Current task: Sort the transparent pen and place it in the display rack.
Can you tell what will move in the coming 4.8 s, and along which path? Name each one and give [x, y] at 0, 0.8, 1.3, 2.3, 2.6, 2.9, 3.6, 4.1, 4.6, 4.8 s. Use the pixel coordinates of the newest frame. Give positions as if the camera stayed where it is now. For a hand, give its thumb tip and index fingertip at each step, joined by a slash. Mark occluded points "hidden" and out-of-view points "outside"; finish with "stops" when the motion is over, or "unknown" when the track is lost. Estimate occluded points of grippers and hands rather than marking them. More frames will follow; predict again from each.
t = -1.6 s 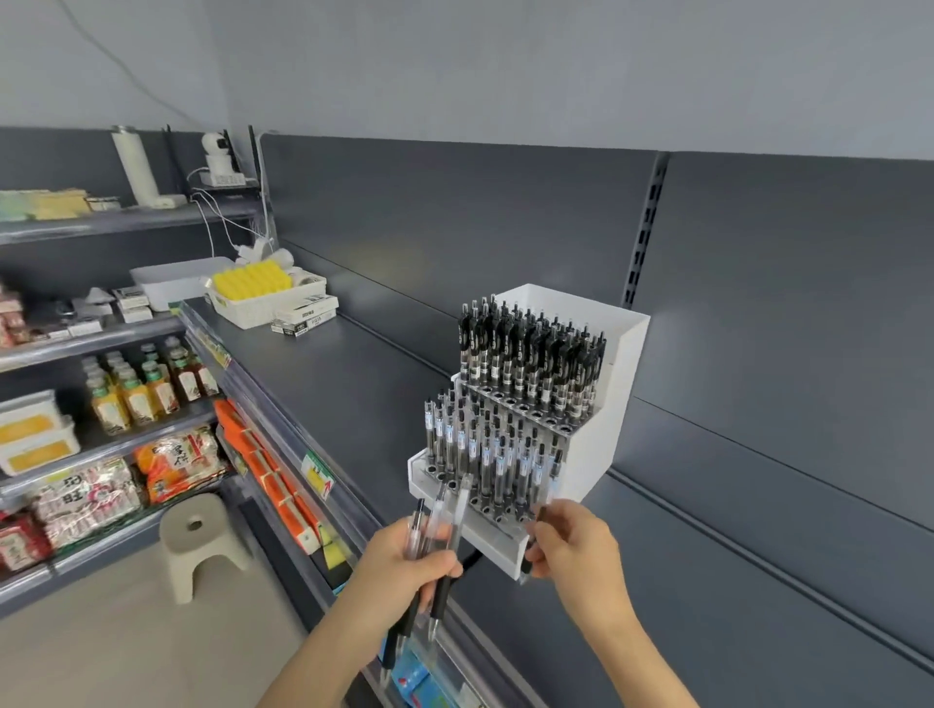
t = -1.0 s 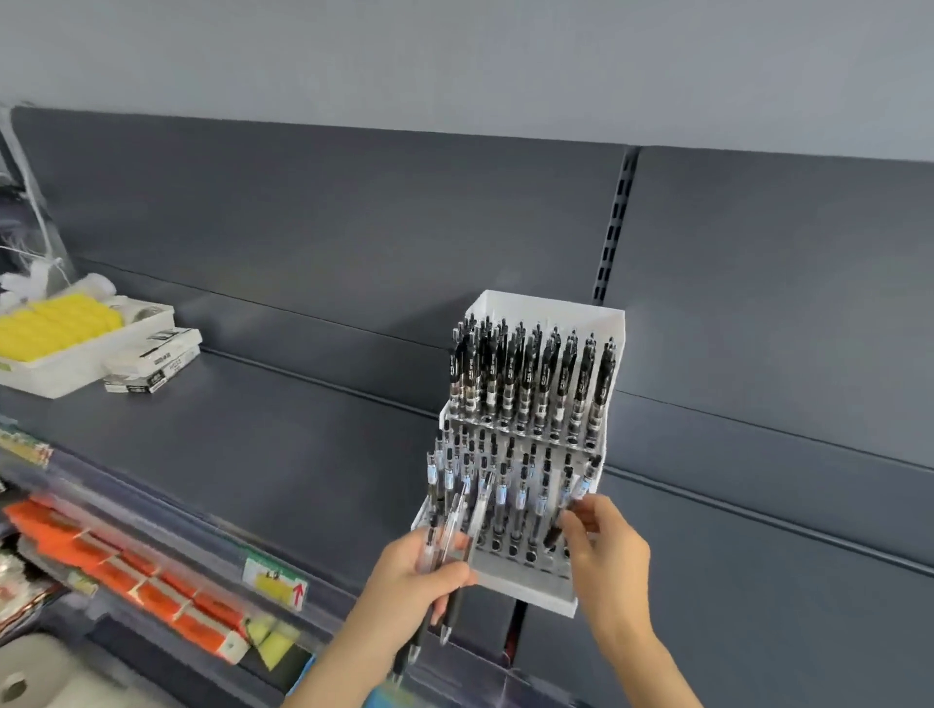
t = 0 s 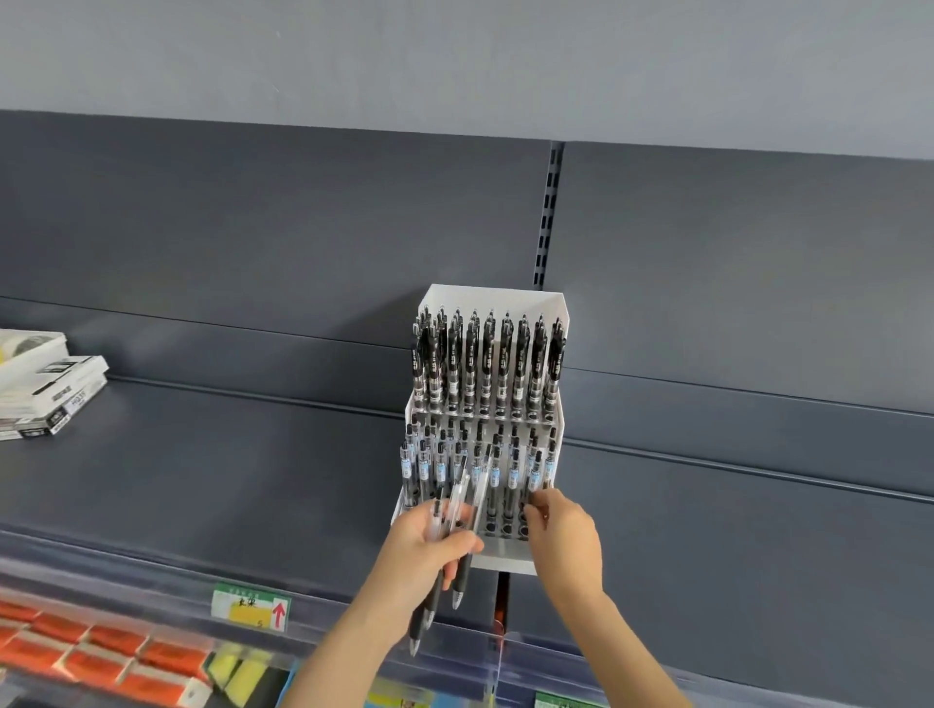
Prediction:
transparent pen with black grip: [470, 534] [517, 543] [558, 478] [549, 481] stops
transparent pen with black grip: [445, 547] [487, 564] [460, 559] [446, 535] [432, 480] [409, 484] [406, 488] stops
transparent pen with black grip: [428, 575] [473, 572] [443, 586] [403, 584] [330, 565] [327, 552] [336, 544] [386, 556] [438, 477] [436, 485]
left hand: [474, 536]/[473, 521] [523, 534]/[524, 538] [474, 544]/[495, 535] [440, 531]/[452, 527] [359, 511]/[364, 502] [342, 528]/[355, 521] [346, 542]/[352, 526] [403, 550]/[397, 533] [387, 531]/[386, 494] [380, 524]/[400, 520]
right hand: [531, 498]/[530, 497] [522, 514]/[517, 530] [563, 477]/[559, 477] [451, 497]/[460, 529] [445, 460]/[450, 492] [416, 471]/[421, 496] [404, 476]/[412, 483] [397, 504]/[393, 521] [445, 458]/[446, 478] [434, 469]/[440, 489]

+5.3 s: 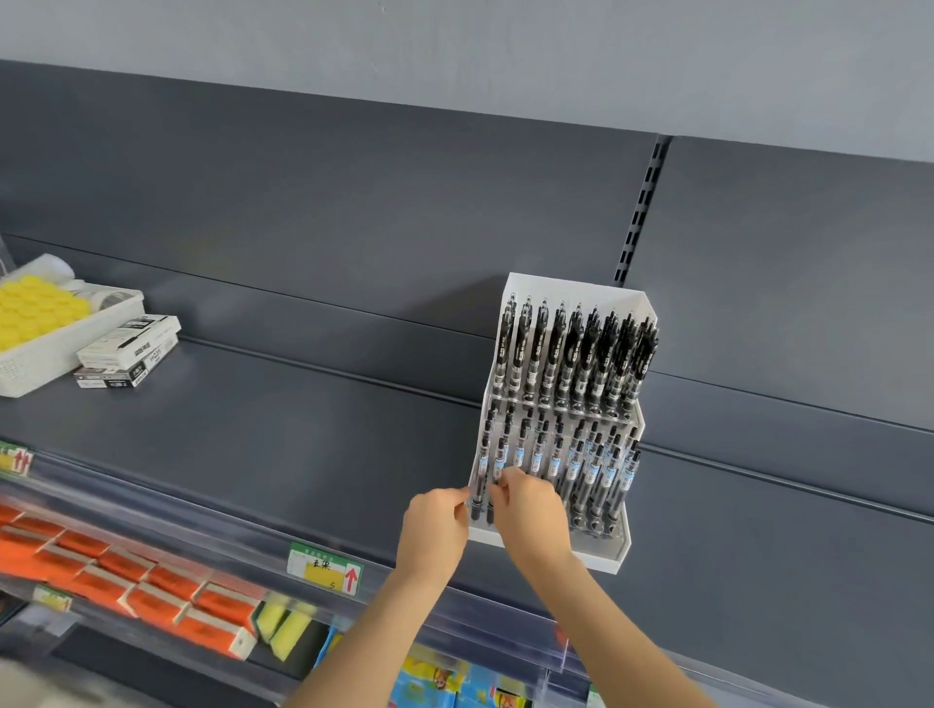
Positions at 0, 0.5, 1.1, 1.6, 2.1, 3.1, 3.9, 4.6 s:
left hand: [460, 494]/[473, 478] [463, 498]/[469, 471] [622, 568]/[608, 524] outside outside outside outside outside
right hand: [496, 474]/[500, 492] [504, 497]/[503, 504] [696, 609]/[703, 564] outside outside outside outside outside

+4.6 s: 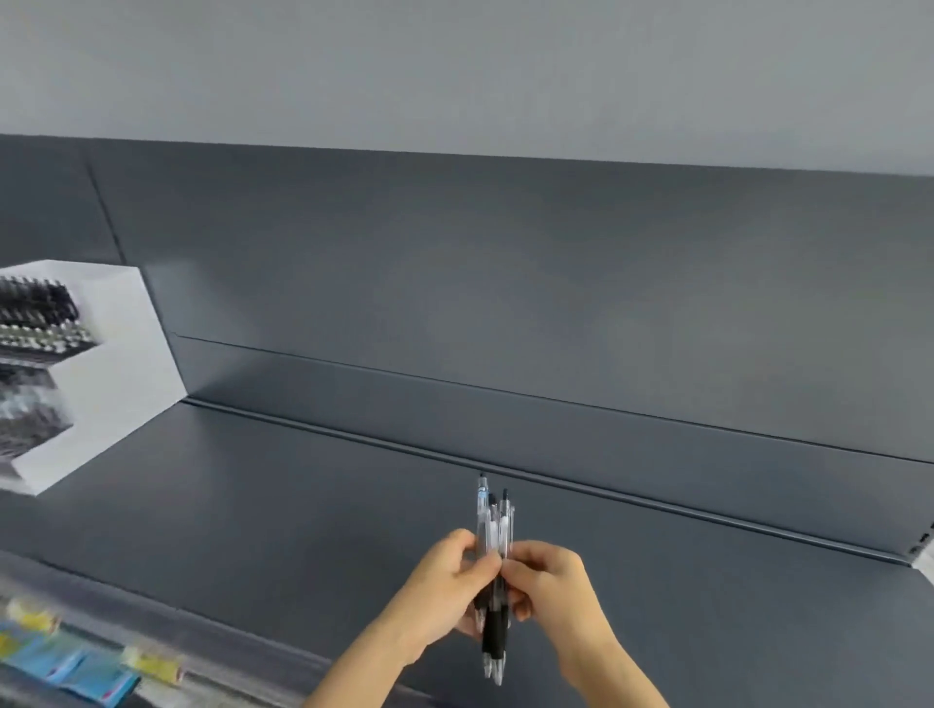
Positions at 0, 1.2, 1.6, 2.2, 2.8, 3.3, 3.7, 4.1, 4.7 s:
transparent pen with black grip: [505, 587] outside outside outside outside outside outside stops
transparent pen with black grip: [498, 590] outside outside outside outside outside outside outside outside
transparent pen with black grip: [490, 587] outside outside outside outside outside outside outside outside
transparent pen with black grip: [482, 555] outside outside outside outside outside outside outside outside
left hand: [495, 547]/[499, 555] outside outside outside outside outside outside outside outside
right hand: [505, 571]/[486, 581] outside outside outside outside outside outside outside outside

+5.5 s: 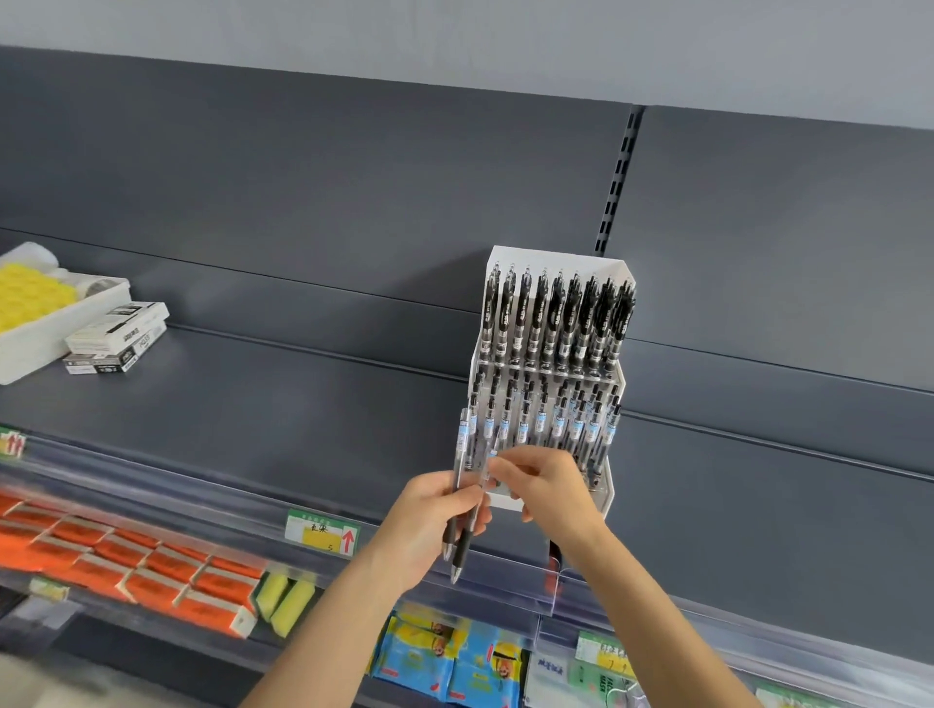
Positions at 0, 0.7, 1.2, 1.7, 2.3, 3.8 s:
transparent pen with black grip: [474, 511] [573, 437] [538, 447] stops
transparent pen with black grip: [457, 485] [459, 474] [460, 481] [473, 478] [482, 488] [557, 449]
left hand: [478, 490]/[496, 491] [474, 477]/[478, 493] [458, 484]/[468, 483] [468, 482]/[482, 479] [481, 484]/[496, 482] [476, 484]/[487, 446]
right hand: [492, 457]/[482, 476] [569, 421]/[568, 439] [537, 441]/[541, 456] [541, 445]/[547, 466] [526, 462]/[515, 467] [562, 447]/[557, 460]

